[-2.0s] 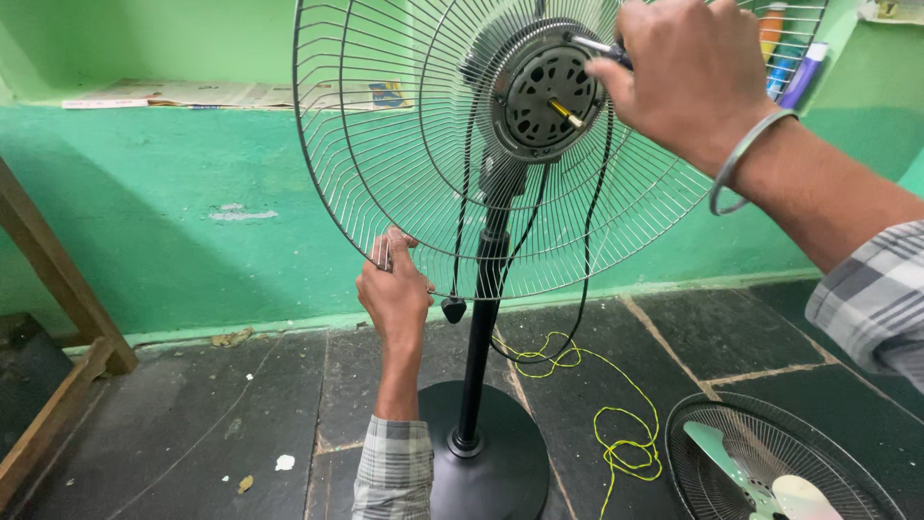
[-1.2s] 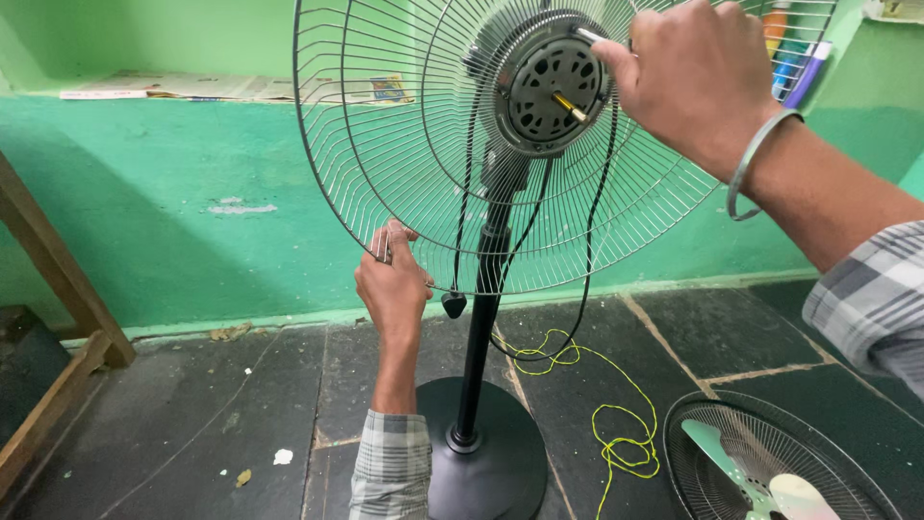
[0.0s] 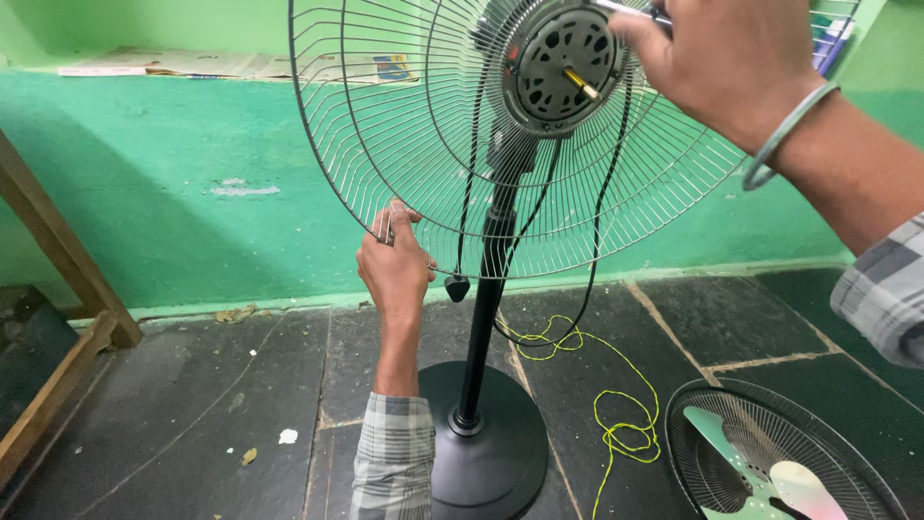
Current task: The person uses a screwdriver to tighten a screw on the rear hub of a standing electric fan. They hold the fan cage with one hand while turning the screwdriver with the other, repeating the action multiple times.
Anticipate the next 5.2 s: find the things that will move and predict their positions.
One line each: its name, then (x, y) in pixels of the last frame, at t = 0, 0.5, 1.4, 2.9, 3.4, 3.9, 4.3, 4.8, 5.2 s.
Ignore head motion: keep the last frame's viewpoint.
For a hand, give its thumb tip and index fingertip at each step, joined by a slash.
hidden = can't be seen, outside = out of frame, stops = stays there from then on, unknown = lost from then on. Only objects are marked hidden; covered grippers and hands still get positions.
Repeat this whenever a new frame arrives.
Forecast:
black-handled screwdriver: (644, 13) (638, 22) (621, 11) (628, 10) (640, 8) (626, 0) outside outside (641, 22)
left hand: (396, 200)/(419, 223) (396, 200)/(418, 223) (395, 203)/(404, 202) (418, 211)/(422, 208) (420, 212)/(421, 207) (421, 215)/(422, 208) (422, 216)/(423, 209) (426, 221)/(428, 213) (418, 217)/(419, 211)
right hand: (623, 38)/(673, 20) (628, 46)/(671, 26) (626, 37)/(660, 24) (622, 36)/(659, 3) (621, 28)/(663, 27) (615, 13)/(642, 19) (619, 28)/(661, 15) (636, 5)/(645, 16) (620, 37)/(649, 27)

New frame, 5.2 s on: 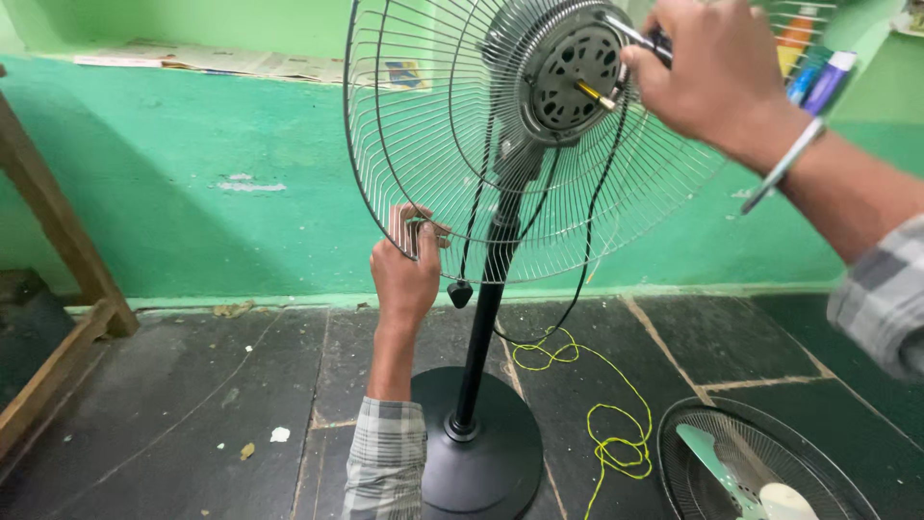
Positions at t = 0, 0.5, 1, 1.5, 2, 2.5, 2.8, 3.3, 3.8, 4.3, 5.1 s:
black-handled screwdriver: (648, 43) (654, 143) (655, 161) (663, 124) (668, 123) (671, 114) stops
right hand: (627, 57)/(655, 49) (643, 152)/(648, 145) (647, 159)/(652, 147) (656, 136)/(663, 117) (653, 127)/(664, 110) (652, 116)/(685, 120) (656, 126)/(685, 117) (648, 122)/(684, 123) (648, 127)/(690, 121) stops

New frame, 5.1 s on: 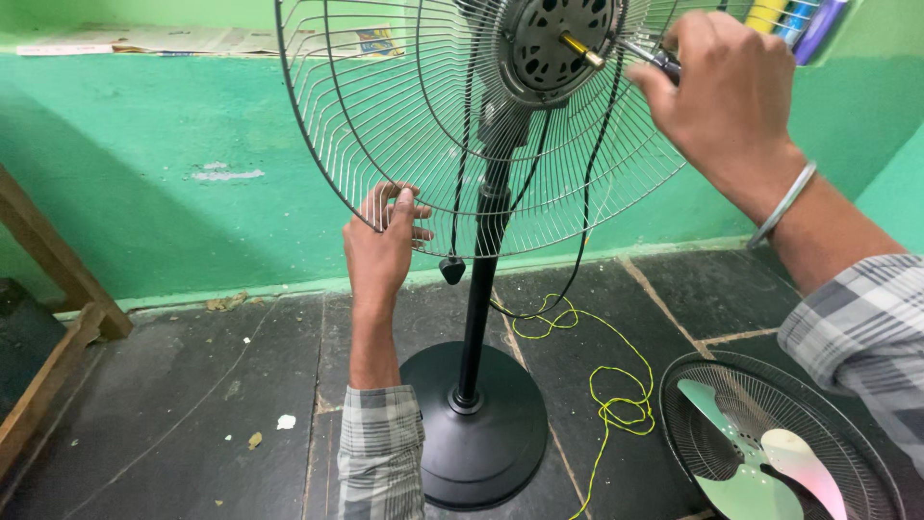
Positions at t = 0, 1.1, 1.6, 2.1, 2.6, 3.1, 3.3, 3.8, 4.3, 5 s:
right hand: (638, 75)/(682, 59) (651, 73)/(697, 65) (652, 78)/(700, 65) (641, 79)/(687, 44) (647, 74)/(686, 49) (646, 71)/(689, 65) (643, 82)/(681, 54) (649, 76)/(689, 55) (650, 77)/(695, 63) (661, 76)/(697, 51)

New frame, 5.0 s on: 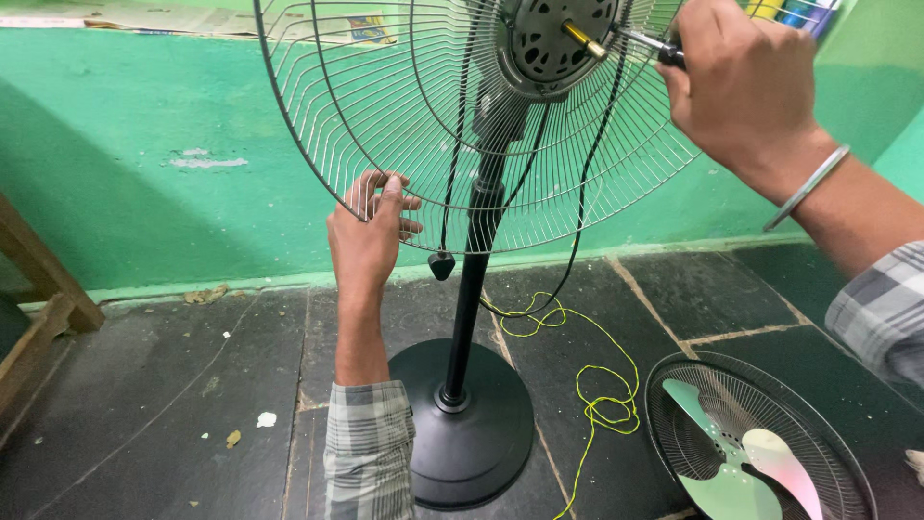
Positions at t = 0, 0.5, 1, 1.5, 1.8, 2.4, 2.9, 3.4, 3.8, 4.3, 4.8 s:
black-handled screwdriver: (664, 51) (658, 52) (660, 50) (664, 61) (655, 48) (661, 58) (659, 69) (659, 62) (657, 67) (647, 70) (631, 55)
left hand: (395, 177)/(406, 183) (395, 179)/(404, 185) (394, 178)/(404, 182) (395, 179)/(404, 184) (395, 177)/(404, 182) (396, 178)/(404, 183) (393, 181)/(402, 186) (396, 183)/(396, 182) (537, 397)/(531, 351) (465, 259)/(425, 244) (382, 183)/(367, 148)
right hand: (658, 76)/(694, 52) (646, 70)/(690, 62) (648, 69)/(692, 69) (643, 74)/(684, 50) (654, 66)/(690, 64) (641, 76)/(681, 60) (630, 78)/(680, 56) (636, 80)/(678, 52) (638, 82)/(682, 72) (630, 83)/(661, 90) (645, 87)/(652, 75)

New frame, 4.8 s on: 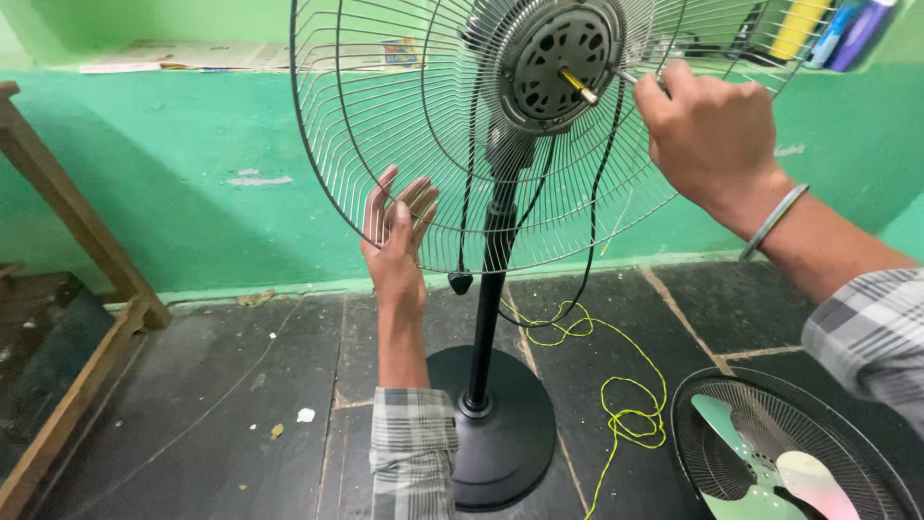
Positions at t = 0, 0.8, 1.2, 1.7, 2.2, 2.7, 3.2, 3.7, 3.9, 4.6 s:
black-handled screwdriver: (641, 81) (647, 97) (648, 90) (664, 100) (646, 97) (651, 85) (657, 83) (640, 86) (635, 105) (613, 311)
standing fan's wire cage and motor hub: (560, 66) (557, 61) (565, 65) (564, 61) (562, 62) (566, 62) (567, 61) (557, 50) (564, 54) (598, 53)
left hand: (407, 205)/(394, 172) (414, 220)/(395, 174) (418, 233)/(390, 169) (420, 238)/(394, 171) (419, 232)/(389, 168) (416, 233)/(385, 167) (416, 232)/(389, 167) (415, 227)/(382, 165) (407, 211)/(390, 169) (569, 217)/(561, 210)
right hand: (656, 111)/(662, 100) (629, 107)/(652, 90) (635, 104)/(657, 102) (650, 83)/(644, 105) (632, 104)/(651, 95) (633, 94)/(651, 91) (637, 92)/(655, 74) (623, 89)/(636, 79) (619, 109)/(632, 93) (606, 321)/(590, 308)

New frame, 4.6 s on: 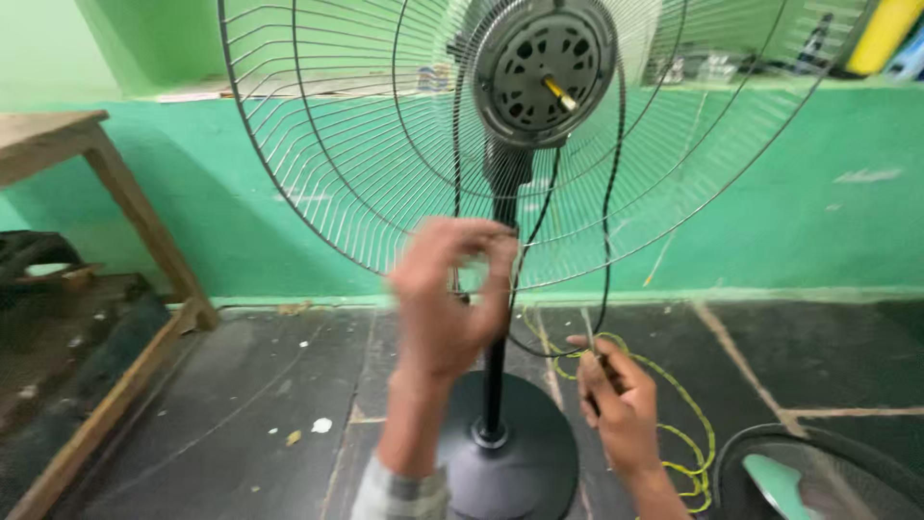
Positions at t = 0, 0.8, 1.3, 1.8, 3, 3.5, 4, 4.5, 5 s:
black-handled screwdriver: (596, 351) (621, 362) (650, 359) (622, 360) (620, 136) (641, 128) (635, 124) (632, 123) (628, 132)
standing fan's wire cage and motor hub: (544, 75) (544, 75) (544, 75) (544, 75) (533, 79) (527, 79) (530, 79) (528, 84) (529, 75)
left hand: (505, 247)/(500, 239) (606, 311)/(605, 307) (615, 299)/(620, 307) (595, 301)/(603, 310) (293, 214)/(348, 171) (285, 219)/(346, 171) (290, 220)/(350, 172) stops
right hand: (586, 362)/(573, 345) (607, 364)/(600, 339) (636, 370)/(649, 342) (609, 366)/(621, 335) (608, 147)/(611, 117) (626, 139)/(628, 107) (627, 136)/(623, 104) (628, 135)/(622, 105) (616, 139)/(616, 99)

